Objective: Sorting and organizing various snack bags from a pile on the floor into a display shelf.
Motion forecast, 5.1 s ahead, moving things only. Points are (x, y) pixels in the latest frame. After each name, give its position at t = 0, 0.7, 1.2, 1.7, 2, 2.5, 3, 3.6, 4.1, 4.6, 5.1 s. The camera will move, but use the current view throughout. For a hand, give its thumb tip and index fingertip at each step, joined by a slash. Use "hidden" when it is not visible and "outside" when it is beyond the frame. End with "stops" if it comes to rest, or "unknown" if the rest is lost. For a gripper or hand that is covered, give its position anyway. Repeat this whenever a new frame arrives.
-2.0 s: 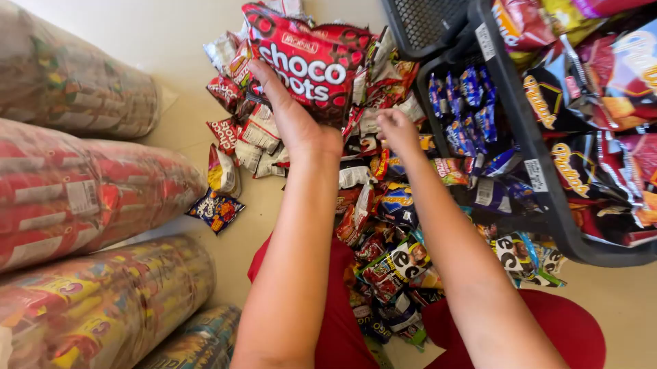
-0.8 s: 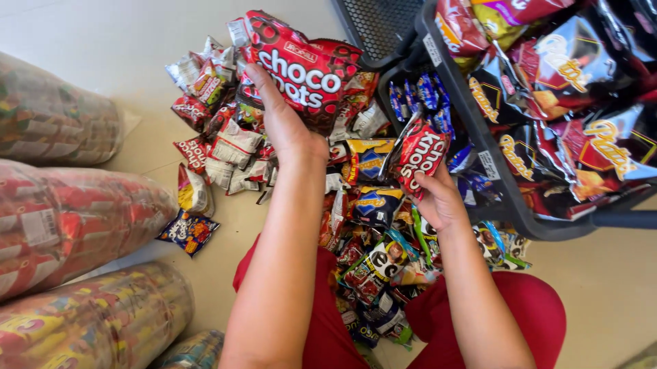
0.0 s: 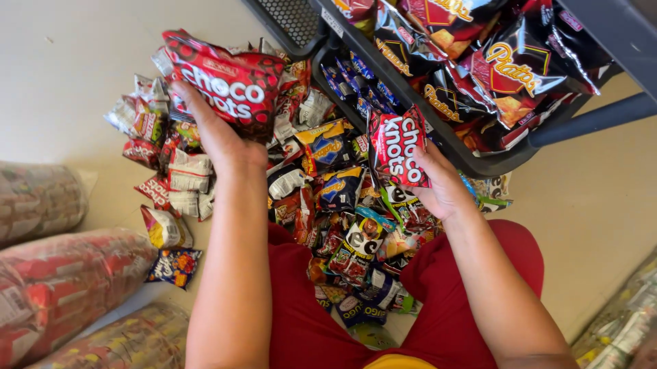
stack of red Choco Knots bags: (226, 86) (281, 83) (281, 85) (278, 86) (295, 94) (398, 178) (402, 178) (404, 180) (402, 175) (396, 165) (391, 165)
single red Choco Knots bag: (398, 149) (413, 175) (416, 178) (414, 177) (420, 160) (443, 137) (441, 135) (426, 131) (428, 133) hidden hidden
left hand: (177, 89)/(202, 68) (238, 71)/(273, 57) (238, 74)/(272, 61) (234, 76)/(268, 62) (254, 72)/(288, 58) (398, 154)/(397, 149) (397, 165)/(397, 149) (400, 172)/(397, 144) (412, 167)/(391, 133) (393, 149)/(381, 120) (389, 143)/(378, 121)
right hand: (419, 151)/(408, 133) (438, 163)/(413, 151) (441, 164)/(415, 154) (440, 164)/(416, 153) (447, 156)/(422, 135) (437, 159)/(449, 120) (434, 155)/(445, 119) (430, 158)/(434, 116) (433, 159)/(435, 117) (467, 177)/(434, 116) (437, 181)/(425, 121)

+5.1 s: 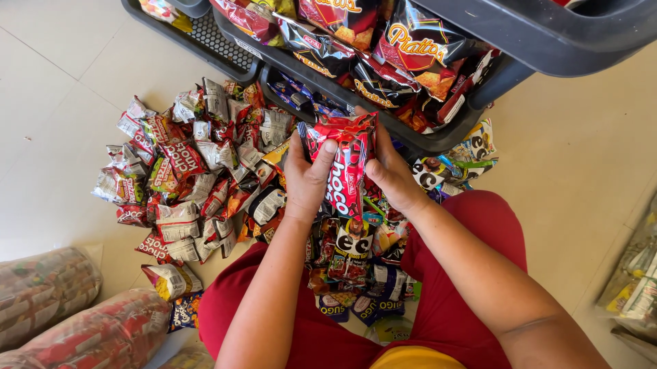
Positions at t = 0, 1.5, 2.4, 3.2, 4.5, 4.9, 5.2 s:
left hand: (333, 142)/(320, 124) (330, 136)/(318, 130) (346, 138)/(305, 134) (336, 140)/(301, 119) (334, 137)/(311, 133) stops
right hand: (376, 166)/(362, 110) (371, 151)/(358, 111) (355, 155)/(357, 114) (348, 157)/(350, 121) (343, 161)/(337, 134) stops

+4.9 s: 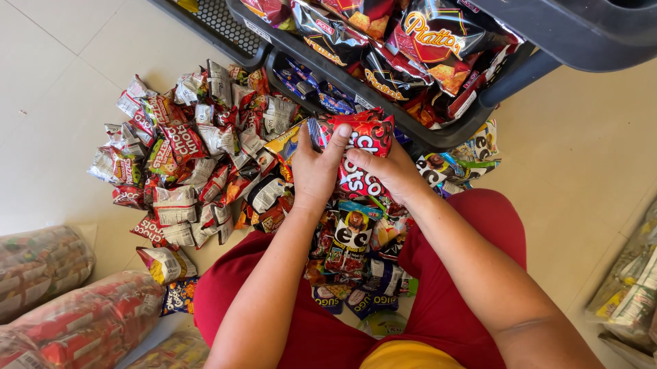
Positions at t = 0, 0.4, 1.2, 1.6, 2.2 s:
stack of red Choco Knots bags: (355, 154) (355, 153) (388, 145) hidden hidden
small dark blue and orange snack bag: (179, 296) (179, 296) (179, 296) (179, 296) (176, 313)
left hand: (346, 128)/(324, 125) (346, 126)/(320, 123) (352, 96)/(321, 88) (120, 245)/(94, 250) (171, 263)/(158, 290)

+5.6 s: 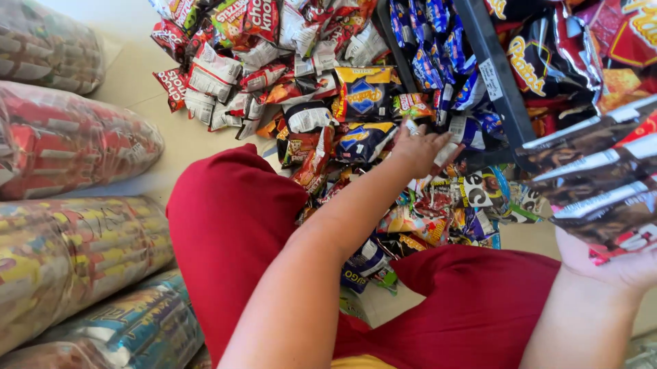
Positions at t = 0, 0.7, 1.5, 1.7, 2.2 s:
stack of red Choco Knots bags: (601, 184) (571, 155) (463, 158) (459, 126) (421, 79)
yellow, white and maroon snack bag: (431, 154) (350, 89) (350, 89) (350, 89) hidden
green-edged black EC snack bag: (439, 197) (439, 197) (439, 197) (439, 197) (432, 177)
left hand: (431, 164)/(452, 130) (487, 116)/(467, 86) (472, 157)/(446, 119) (463, 123)/(454, 105) (395, 34)/(415, 30)
right hand: outside (584, 172)/(576, 136) (532, 142)/(461, 126) (579, 142)/(500, 119) (418, 202)/(445, 170)

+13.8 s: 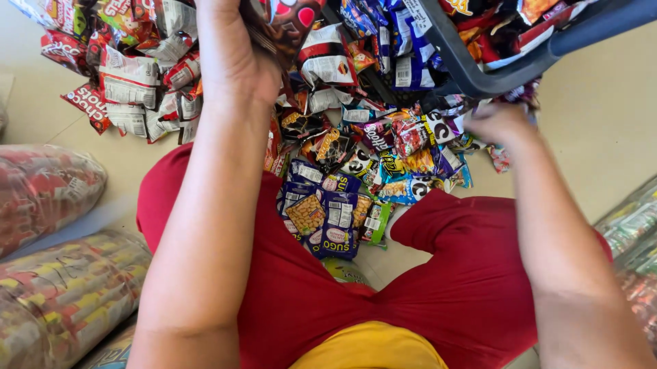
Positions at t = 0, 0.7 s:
stack of red Choco Knots bags: (285, 26) (309, 9)
right hand: (465, 125)/(475, 122) (421, 143)/(405, 129)

